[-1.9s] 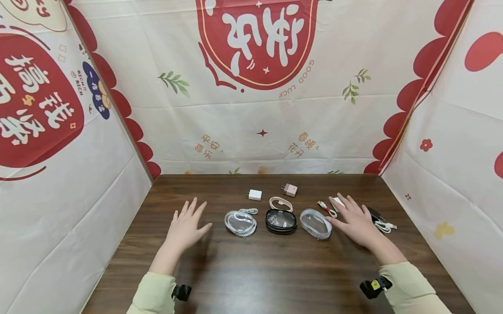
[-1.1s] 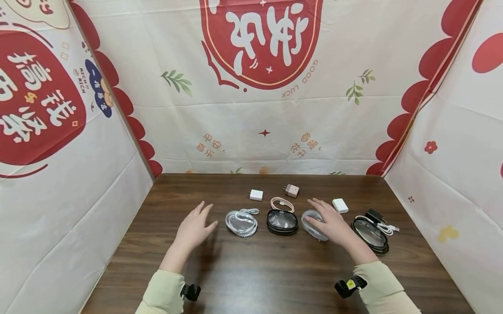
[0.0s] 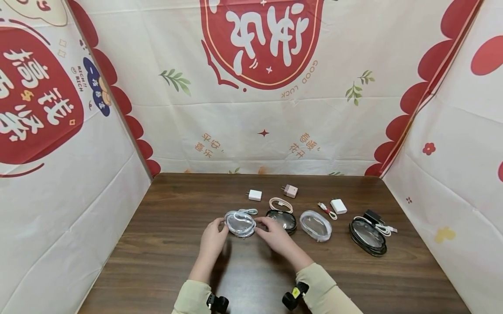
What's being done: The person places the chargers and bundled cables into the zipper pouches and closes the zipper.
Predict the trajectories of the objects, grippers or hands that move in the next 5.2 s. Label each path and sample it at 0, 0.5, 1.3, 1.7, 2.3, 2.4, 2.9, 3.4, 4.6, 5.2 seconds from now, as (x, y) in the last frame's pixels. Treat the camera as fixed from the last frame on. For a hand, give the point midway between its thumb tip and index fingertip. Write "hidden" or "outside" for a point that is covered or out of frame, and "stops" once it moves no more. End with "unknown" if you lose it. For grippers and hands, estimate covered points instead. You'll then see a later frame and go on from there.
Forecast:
clear zipper pouch with white trim: (240, 223) (239, 224) (235, 224) (234, 224) (235, 226) (234, 227) (232, 229) (233, 227) (231, 229) (226, 229)
left hand: (234, 222) (236, 228) (238, 232) (238, 232) (240, 235) (239, 235) (235, 234) (234, 225) (227, 218) (224, 220)
right hand: (263, 224) (254, 222) (251, 228) (250, 237) (245, 247) (245, 248) (248, 243) (245, 247) (235, 255) (241, 237)

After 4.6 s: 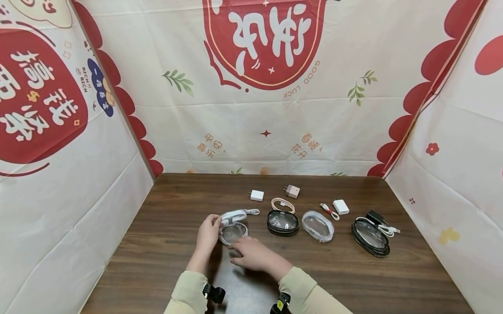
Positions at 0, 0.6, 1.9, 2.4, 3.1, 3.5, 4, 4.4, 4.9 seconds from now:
bundled white cable: (251, 211) (251, 211) (248, 213) (249, 216) (247, 223) (242, 230) stops
right hand: (237, 254) (243, 237) (261, 222) (262, 218) (262, 222) (257, 226) stops

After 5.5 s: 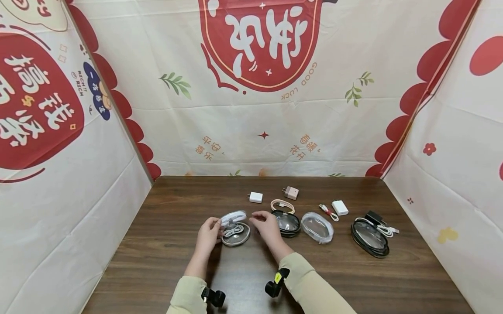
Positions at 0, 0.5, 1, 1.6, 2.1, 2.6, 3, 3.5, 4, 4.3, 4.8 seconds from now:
clear zipper pouch with white trim: (234, 229) (232, 227) (232, 226) (232, 228) (232, 228) (234, 229) (235, 231) (238, 233) (240, 235) stops
white charger: (255, 197) (256, 197) (256, 197) (255, 198) (255, 201) (255, 210) (259, 214) (260, 224) (247, 240) stops
left hand: (230, 222) (226, 220) (226, 219) (226, 221) (226, 222) (228, 224) (228, 225) (231, 227) (236, 228) stops
right hand: (259, 217) (262, 203) (264, 200) (264, 203) (266, 204) (268, 213) (270, 216) (271, 225) (259, 239) (255, 243) (255, 243)

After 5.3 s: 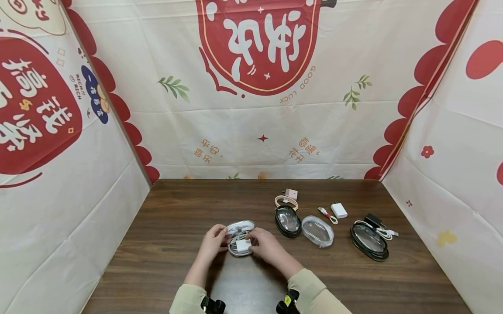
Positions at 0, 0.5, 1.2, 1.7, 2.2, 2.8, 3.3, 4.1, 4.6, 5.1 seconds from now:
left hand: (236, 231) (236, 226) (235, 228) (231, 226) (239, 230) (238, 231) (238, 230) (235, 234) (234, 240) (236, 245)
right hand: (256, 244) (262, 226) (256, 223) (248, 234) (245, 238) (245, 244) (245, 245) unknown

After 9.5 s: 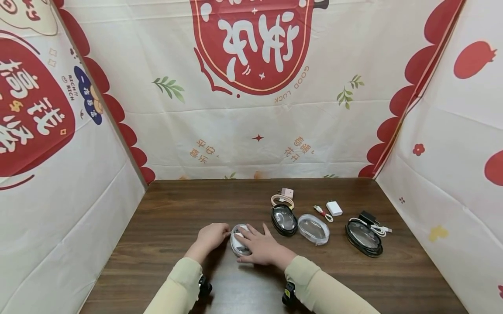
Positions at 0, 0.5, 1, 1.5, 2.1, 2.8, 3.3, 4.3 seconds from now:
left hand: (237, 235) (234, 238) (236, 243) (237, 250) (233, 243) (236, 240) (235, 243) (229, 245)

